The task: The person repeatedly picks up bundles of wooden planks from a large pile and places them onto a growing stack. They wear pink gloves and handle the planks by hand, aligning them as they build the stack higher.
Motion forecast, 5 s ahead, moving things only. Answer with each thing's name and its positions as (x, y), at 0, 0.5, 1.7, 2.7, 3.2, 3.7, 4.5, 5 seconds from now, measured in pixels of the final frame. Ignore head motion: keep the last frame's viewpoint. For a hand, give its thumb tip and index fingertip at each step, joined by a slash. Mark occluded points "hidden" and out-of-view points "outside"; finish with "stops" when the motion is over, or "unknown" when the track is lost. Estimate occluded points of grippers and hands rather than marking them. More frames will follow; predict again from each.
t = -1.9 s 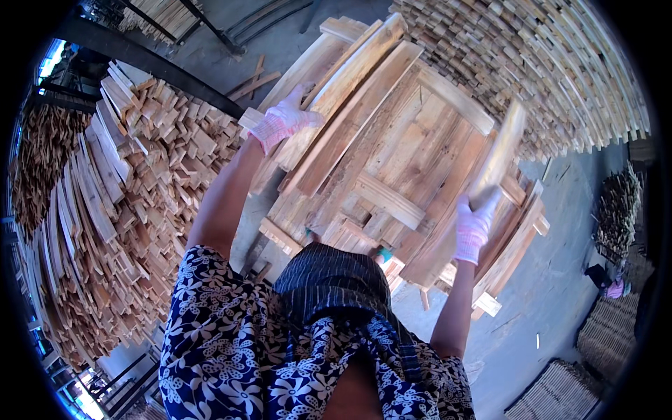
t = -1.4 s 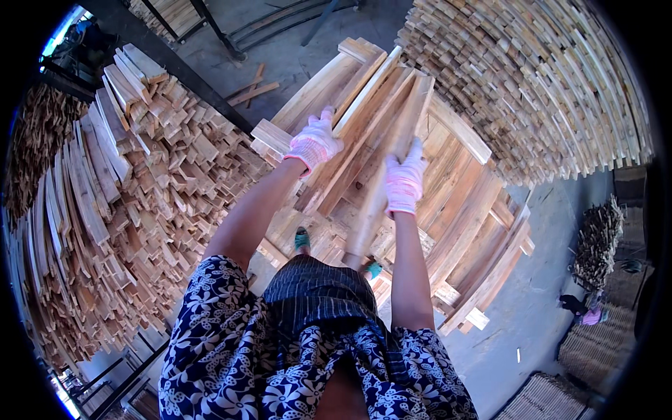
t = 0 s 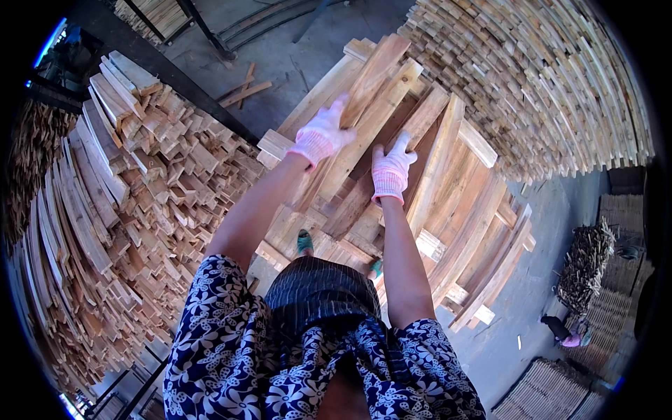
long pale wooden plank: (434, 170) (432, 183) (493, 257) (486, 255) (494, 254) (494, 254) (494, 254) hidden
small bunch of wooden planks: (344, 121) (372, 131) (474, 241) (484, 253) (484, 263) (487, 251) (490, 266) (486, 259)
left hand: (353, 134)/(342, 98) (374, 123)/(355, 113) (479, 252)/(468, 228) (494, 266)/(482, 244) (485, 294)/(483, 271) (461, 303)/(461, 282) (449, 320)/(463, 314) (448, 317)/(459, 308)
right hand: (379, 146)/(408, 133) (426, 182)/(429, 173) (479, 251)/(493, 248) (481, 246)/(483, 240) (499, 257)/(499, 254) (494, 246)/(502, 245) (495, 253)/(501, 244) (488, 245)/(498, 237)

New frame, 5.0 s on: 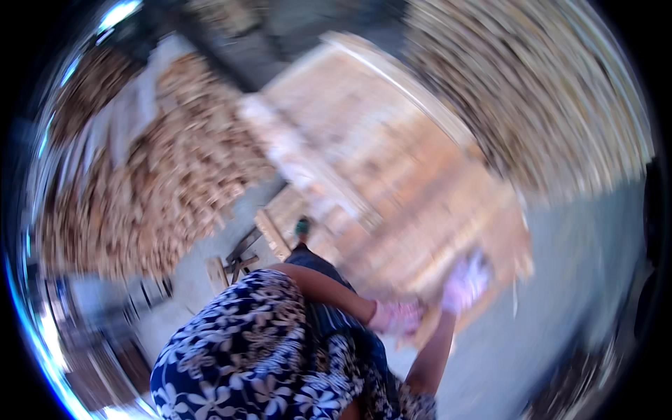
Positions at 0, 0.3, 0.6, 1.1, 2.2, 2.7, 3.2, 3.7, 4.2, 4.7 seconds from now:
large bundle of wooden planks: hidden (134, 116) (134, 116) (127, 131) (145, 152) (146, 148) (159, 161) (166, 179) (181, 187) (241, 126)
left hand: (396, 335)/(413, 330) (380, 239)/(388, 218) (249, 170)/(247, 157) (132, 134)/(125, 144) (126, 191)/(139, 196) (132, 172)/(141, 176) (145, 188)/(160, 179) (146, 200)/(158, 190) (158, 209)/(170, 198) (197, 110)/(222, 104)
right hand: (466, 261)/(483, 254) (461, 218)/(473, 201) (309, 149)/(311, 134) (162, 129)/(171, 142) (194, 127)/(188, 142) (164, 127)/(168, 134) (174, 137)/(180, 147) (172, 146)/(178, 155) (189, 159)/(195, 166) (261, 108)/(260, 112)

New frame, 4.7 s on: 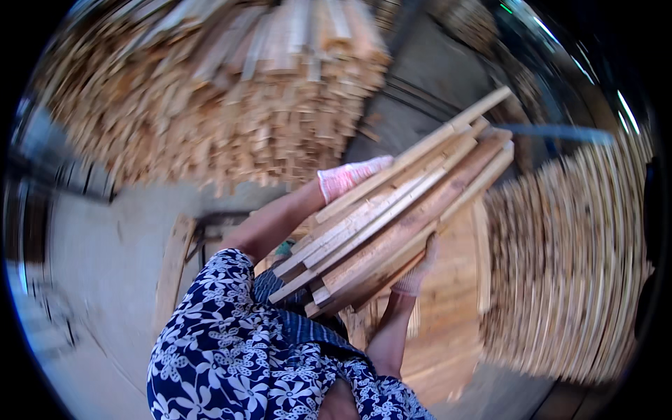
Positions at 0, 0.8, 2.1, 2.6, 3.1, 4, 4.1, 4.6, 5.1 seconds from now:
large bundle of wooden planks: (394, 205) (439, 274) (447, 261) stops
narrow wooden slat: hidden (456, 340) (415, 416) (421, 417) (421, 417) (421, 417) (421, 417) (421, 417) hidden
thin pale wooden plank: hidden hidden (467, 332) (452, 332) (439, 331) outside (413, 415) outside outside
left hand: (392, 160)/(405, 171) (445, 232)/(442, 216) (427, 326)/(454, 302) (434, 334)/(450, 290) (432, 319)/(438, 293) (419, 318)/(440, 297) (425, 319)/(442, 297) (409, 334)/(430, 314) (411, 347)/(437, 328)
right hand: (439, 234)/(421, 216) (458, 327)/(449, 332) (406, 407)/(415, 408) (456, 317)/(466, 321) (423, 320)/(442, 324) (407, 418)/(415, 418) (404, 414)/(412, 414) (414, 409)/(425, 409) (438, 318)/(457, 316)

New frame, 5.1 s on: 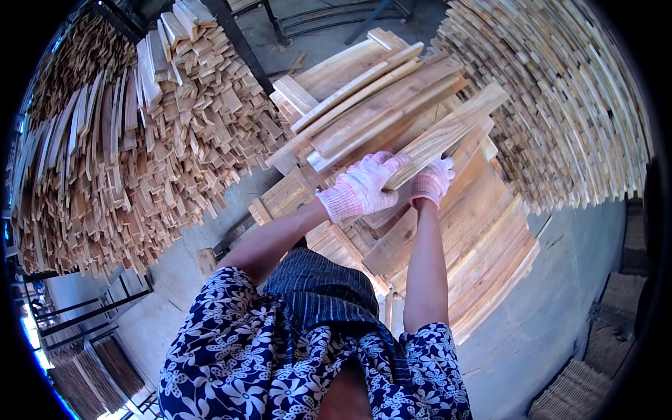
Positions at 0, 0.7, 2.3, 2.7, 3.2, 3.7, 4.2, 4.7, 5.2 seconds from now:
large bundle of wooden planks: (368, 105) (373, 103) (354, 102) hidden hidden hidden hidden hidden hidden
wide grained wooden plank: (430, 147) (344, 90) (327, 59) stops
grey-brown wooden plank: hidden (390, 115) (390, 115) (394, 129) (401, 136) (392, 137) (381, 125) (346, 91) (352, 78)
left hand: (392, 193)/(402, 157) (358, 103)/(350, 83) (353, 113)/(352, 89) (362, 118)/(360, 91) (370, 93)/(374, 66) (372, 92)/(380, 79) (347, 66)/(345, 52) (327, 68)/(326, 60) (394, 111)/(400, 100)
right hand: (420, 163)/(439, 150) (408, 147)/(434, 141) (400, 137)/(436, 130) (383, 106)/(425, 107) (394, 123)/(429, 125) (398, 113)/(417, 114) (375, 110)/(414, 109) (337, 81)/(371, 76) (438, 140)/(471, 136)

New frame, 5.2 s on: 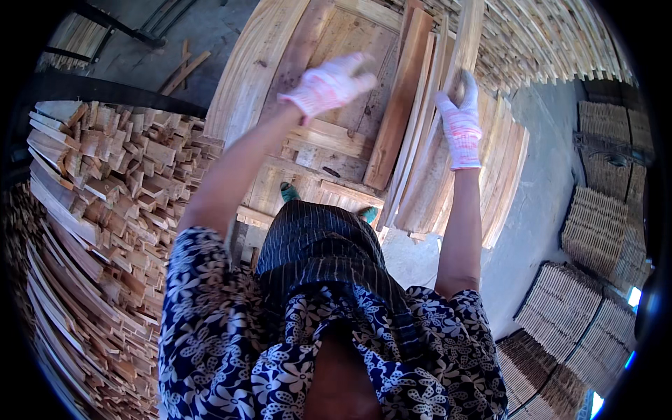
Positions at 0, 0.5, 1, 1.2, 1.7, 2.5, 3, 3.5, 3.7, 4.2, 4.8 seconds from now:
orange wooden plank: (399, 100) (360, 86) (342, 71) (338, 72) (336, 72) (328, 62) (345, 71) stops
whitish wooden plank: (446, 110) (407, 116) (397, 128) (397, 128) (389, 124) (343, 81) (362, 85) stops
pale wooden slats: hidden (438, 100) (427, 121) (445, 131) (441, 133) (482, 178) (476, 181) (453, 138) (420, 124) (497, 171) (490, 171)
dark brown wooden slats: hidden hidden hidden hidden hidden (421, 132) (416, 126) (398, 141) (392, 143) (459, 182) (439, 173)
left hand: (369, 77)/(361, 56) (362, 82)/(339, 63) (354, 88)/(342, 57) (356, 83)/(351, 57) (404, 121)/(394, 81) (352, 76)/(350, 42) (433, 126)/(422, 95) (426, 141)/(406, 100) (413, 148)/(400, 105) (472, 185)/(464, 157) (452, 167)/(448, 136)
right hand: (426, 89)/(454, 69) (398, 101)/(423, 83) (419, 101)/(440, 77) (444, 113)/(461, 91) (431, 127)/(452, 105) (468, 180)/(487, 159) (468, 186)/(481, 171) (457, 124)/(468, 111) (408, 117)/(432, 95) (482, 181)/(500, 163) (480, 183)/(490, 167)

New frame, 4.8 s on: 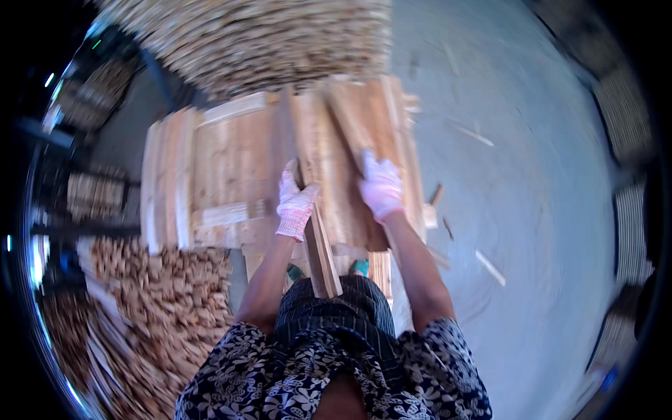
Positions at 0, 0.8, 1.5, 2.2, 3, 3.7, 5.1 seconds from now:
pale wooden slats: (362, 157) (318, 108) (343, 103) (308, 104) (308, 104) (308, 104) hidden
dark brown wooden slats: (308, 199) (218, 201) (325, 290) (354, 263) (327, 221) (327, 219) hidden
left hand: (310, 186)/(287, 163) (226, 191)/(207, 193) (315, 281)/(332, 278) (363, 253)/(370, 248) (316, 252)/(315, 246) (283, 264)/(284, 258) (333, 386)/(334, 386)
right hand: (364, 178)/(366, 154) (328, 108)/(298, 109) (334, 110)/(316, 103) (408, 142)/(423, 127) (363, 232)/(342, 220) (361, 226)/(342, 216) (229, 344)/(226, 347)

